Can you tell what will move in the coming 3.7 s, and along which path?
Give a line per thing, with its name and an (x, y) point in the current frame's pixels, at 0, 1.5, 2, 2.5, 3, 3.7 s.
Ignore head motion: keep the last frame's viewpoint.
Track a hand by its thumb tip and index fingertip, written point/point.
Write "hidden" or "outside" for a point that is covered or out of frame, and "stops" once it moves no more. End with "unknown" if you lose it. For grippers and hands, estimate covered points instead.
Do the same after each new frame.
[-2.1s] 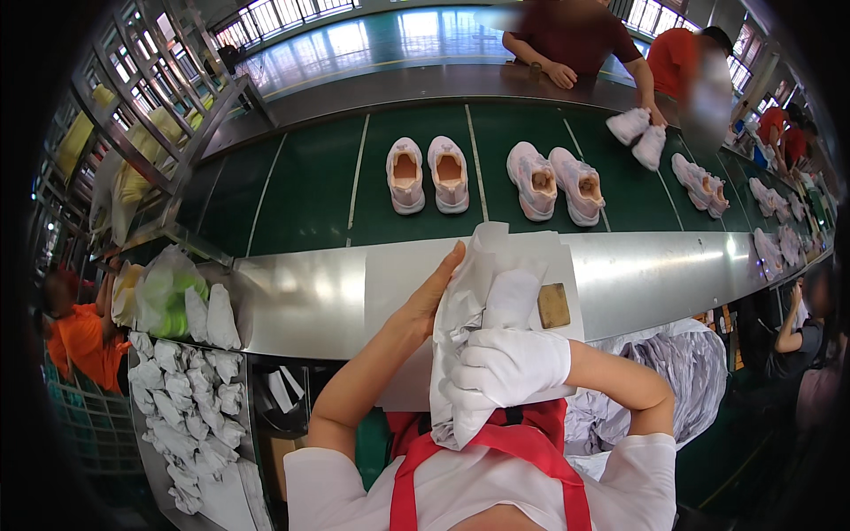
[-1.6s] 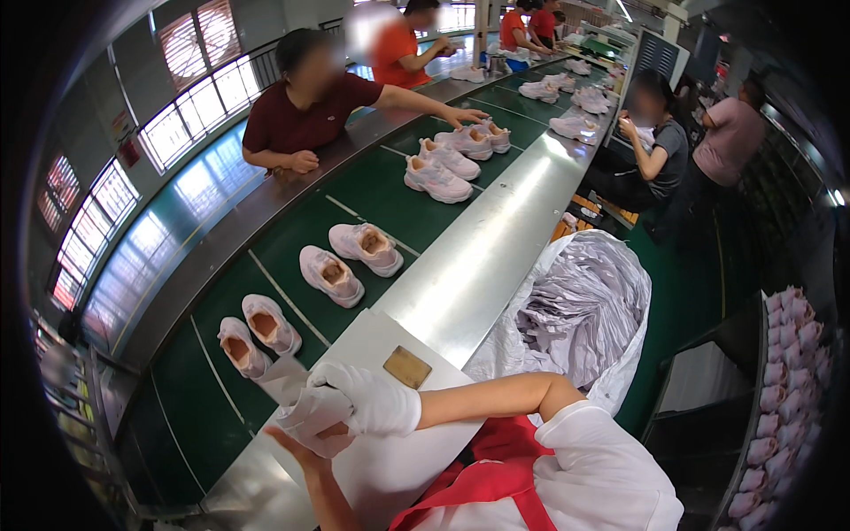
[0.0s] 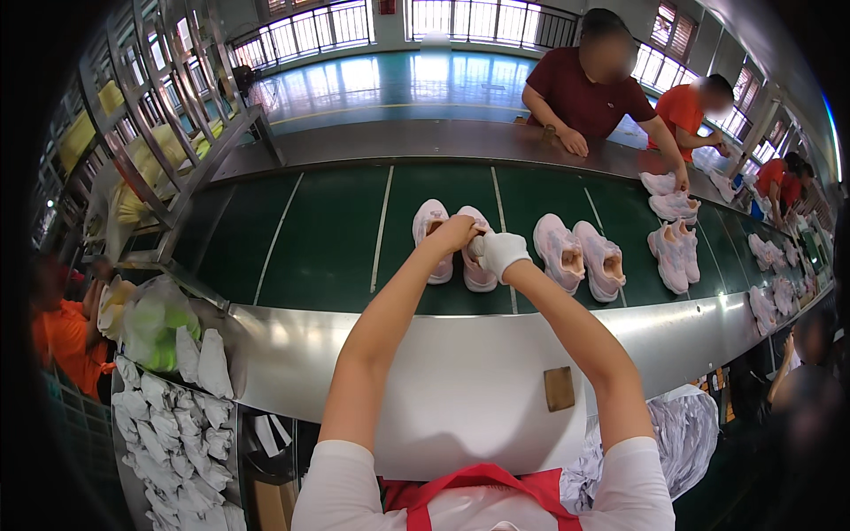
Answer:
white stuffing paper: (458, 392) (461, 387) (461, 395) (458, 391) (506, 413) (511, 416)
flat brown block: (559, 389) (560, 375) (596, 373) (591, 351) (628, 373) (628, 373)
pale pink sneaker: (475, 252) (585, 248) stops
left hand: (480, 228)/(473, 227) (510, 405)/(518, 398) (534, 396)/(537, 387) (539, 387)/(531, 378) (581, 389)/(572, 383) (598, 389)/(582, 386)
right hand: (481, 259)/(486, 247) (553, 379)/(565, 368) (592, 372)/(603, 353) (590, 348)/(599, 331) (689, 408)/(681, 408) (568, 399)/(575, 390)

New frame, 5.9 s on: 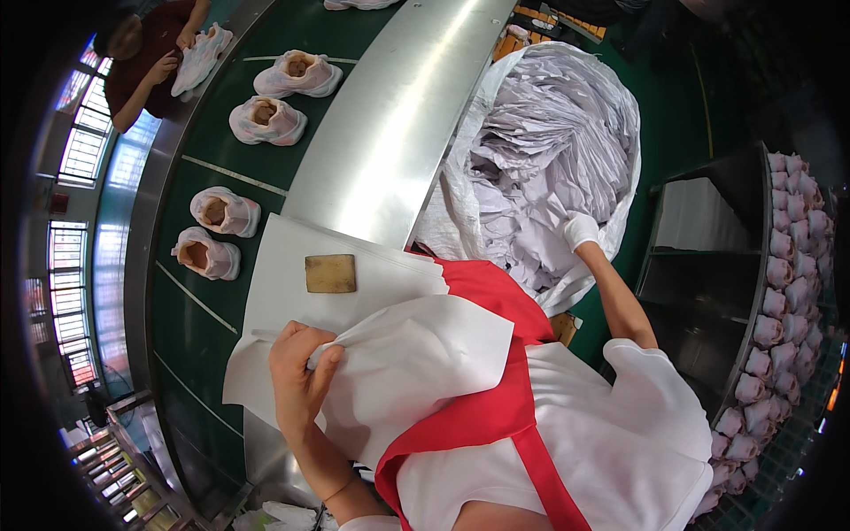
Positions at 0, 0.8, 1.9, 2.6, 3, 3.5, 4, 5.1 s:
white stuffing paper: (379, 365) (396, 393) (373, 415) (301, 448) (285, 338) (318, 410) (270, 382) (212, 223)
crumpled lilac-white filler paper: hidden (327, 358) (266, 335) hidden hidden hidden hidden hidden
pale pink sneaker: (206, 254) (206, 254) (206, 254) (206, 254) (206, 254) (206, 254) (206, 254) (235, 223)
left hand: (349, 350)/(330, 346) (351, 412)/(308, 398) (374, 393)/(335, 403) (220, 429)/(180, 384) (353, 376)/(303, 333) (261, 358)/(273, 331) (287, 394)/(251, 358) (205, 224)/(185, 221)
right hand: (562, 221)/(559, 218) (521, 194)/(514, 185) (371, 385)/(342, 371) (304, 452)/(256, 381) (276, 379)/(245, 333) (358, 435)/(338, 446) (301, 400)/(268, 357) (225, 224)/(224, 200)

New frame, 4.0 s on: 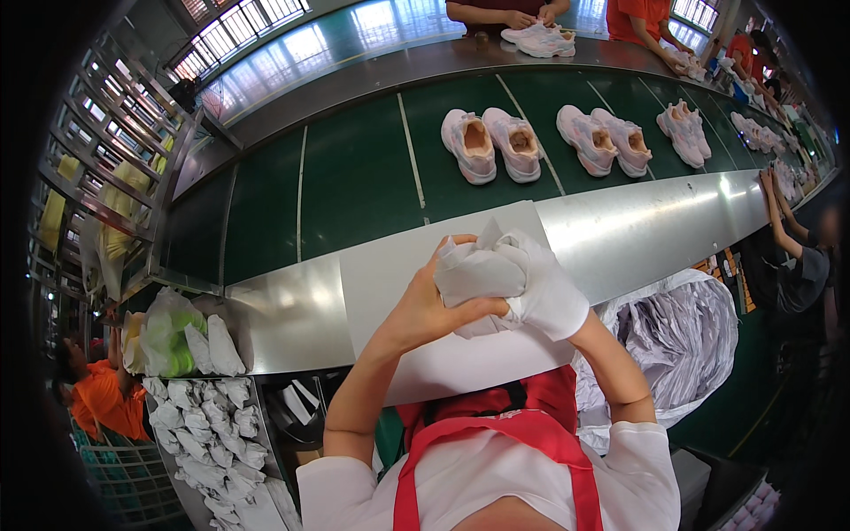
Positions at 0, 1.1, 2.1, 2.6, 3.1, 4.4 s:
white stuffing paper: (478, 276) (500, 143) (465, 154) (472, 148) hidden hidden
pale pink sneaker: (469, 146) (471, 151) (460, 159) (466, 155) (468, 151) (523, 157)
left hand: (497, 299)/(486, 247) (471, 131)/(462, 110) (467, 135)/(462, 140) (466, 145)/(463, 133) (472, 133)/(468, 127) (569, 359)/(566, 369)
right hand: (479, 312)/(494, 262) (509, 156)/(524, 145) (477, 158)/(477, 157) (478, 149)/(478, 136) (471, 149)/(470, 138) (617, 399)/(590, 370)

